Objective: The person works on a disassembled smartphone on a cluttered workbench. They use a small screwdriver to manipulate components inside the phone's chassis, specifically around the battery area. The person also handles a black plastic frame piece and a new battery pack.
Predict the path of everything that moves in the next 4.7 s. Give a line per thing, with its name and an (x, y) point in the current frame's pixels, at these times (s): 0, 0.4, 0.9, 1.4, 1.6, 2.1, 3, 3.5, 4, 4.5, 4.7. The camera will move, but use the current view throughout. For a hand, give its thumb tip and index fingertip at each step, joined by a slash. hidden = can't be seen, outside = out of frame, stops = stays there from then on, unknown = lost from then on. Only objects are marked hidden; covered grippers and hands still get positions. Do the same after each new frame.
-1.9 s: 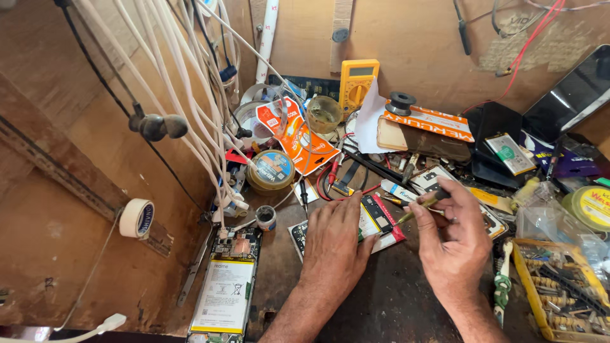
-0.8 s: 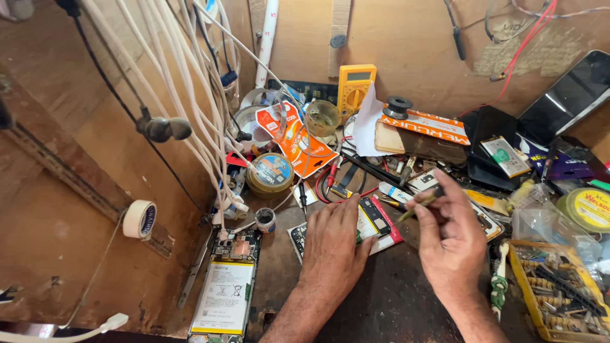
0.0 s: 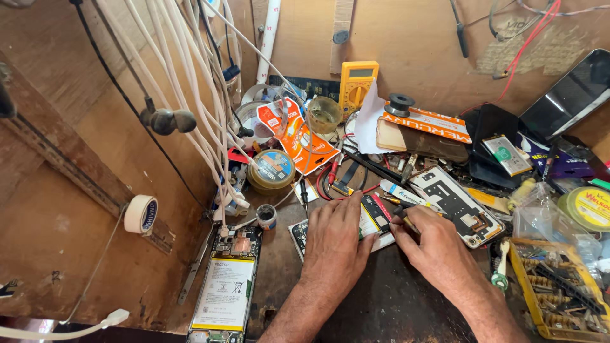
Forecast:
small brass screwdriver with black cap: (406, 220) (403, 220) (405, 219) (420, 220) (412, 216) (406, 217) (441, 209) (435, 198) (428, 199) (415, 197) (412, 196)
right hand: (395, 229)/(404, 224) (396, 229)/(404, 223) (396, 227)/(406, 222) (406, 226)/(411, 223) (392, 223)/(408, 224) (394, 220)/(407, 220) (434, 211)/(441, 211) (427, 202)/(435, 193) (418, 202)/(451, 173) (407, 198)/(436, 170) (405, 199)/(435, 170)

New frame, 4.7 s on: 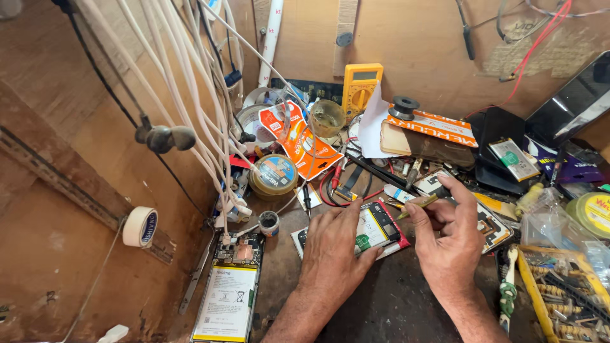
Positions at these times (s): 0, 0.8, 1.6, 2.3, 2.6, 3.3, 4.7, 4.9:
small brass screwdriver with black cap: (420, 205) (412, 195) (402, 189) (402, 186) (403, 186) (406, 187) (427, 184) (434, 190)
right hand: (413, 207)/(444, 178) (405, 196)/(434, 167) (395, 199)/(415, 159) (392, 191)/(410, 158) (397, 191)/(411, 161) (398, 189)/(413, 158) (426, 186)/(449, 149) (434, 193)/(455, 158)

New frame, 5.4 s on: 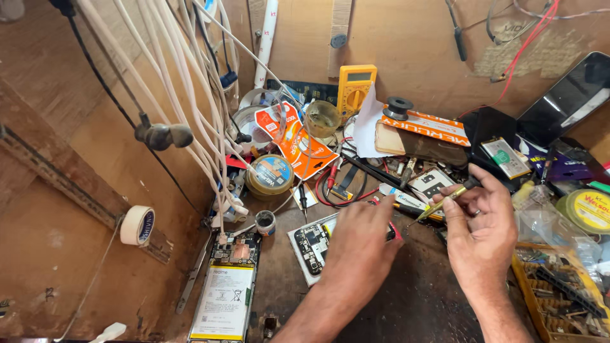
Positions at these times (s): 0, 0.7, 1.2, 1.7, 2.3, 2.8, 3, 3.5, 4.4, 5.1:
small brass screwdriver with black cap: (446, 200) (469, 206) (463, 204) (401, 183) (382, 186) stops
left hand: (397, 245)/(391, 196) (404, 230)/(418, 191) (386, 235)/(384, 192) (367, 250)/(346, 196) stops
right hand: (447, 201)/(470, 166) (471, 205)/(498, 176) (466, 205)/(494, 173) (395, 186)/(417, 157) (379, 187)/(396, 160) (370, 195)/(383, 158) (367, 195)/(386, 158) (368, 197)/(388, 159) (371, 195)/(388, 160) (375, 191)/(385, 160)

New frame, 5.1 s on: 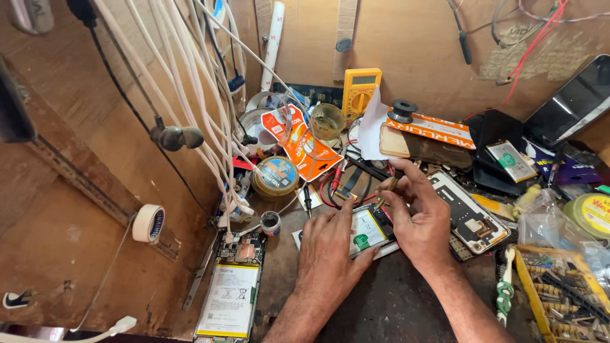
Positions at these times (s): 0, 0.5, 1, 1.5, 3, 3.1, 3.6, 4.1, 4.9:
small brass screwdriver with black cap: (388, 189) (385, 184) (387, 186) (386, 185) (387, 206) (385, 204) (375, 203) (390, 200) (400, 183)
right hand: (384, 193)/(394, 162) (378, 195)/(391, 161) (382, 187)/(393, 158) (383, 188)/(396, 156) (381, 212)/(385, 207) (380, 214)/(386, 207) (372, 213)/(379, 205) (381, 207)/(386, 201) (398, 182)/(414, 160)

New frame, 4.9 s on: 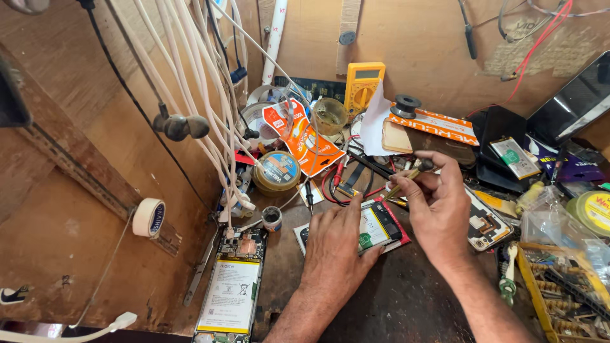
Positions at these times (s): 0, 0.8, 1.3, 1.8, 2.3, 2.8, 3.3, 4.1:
small brass screwdriver with black cap: (405, 180) (393, 182) (387, 183) (389, 183) (388, 179) (322, 212) (248, 249) outside
left hand: (379, 253)/(357, 196) (380, 250)/(358, 194) (380, 251)/(358, 196) (380, 251)/(357, 196) (379, 249)/(357, 197) (360, 258)/(333, 214) (111, 335)/(74, 305) outside
right hand: (403, 179)/(419, 156) (383, 185)/(401, 159) (379, 191)/(393, 153) (380, 191)/(396, 153) (382, 186)/(403, 149) (394, 160)/(388, 169) (244, 257)/(226, 225) outside/(9, 312)

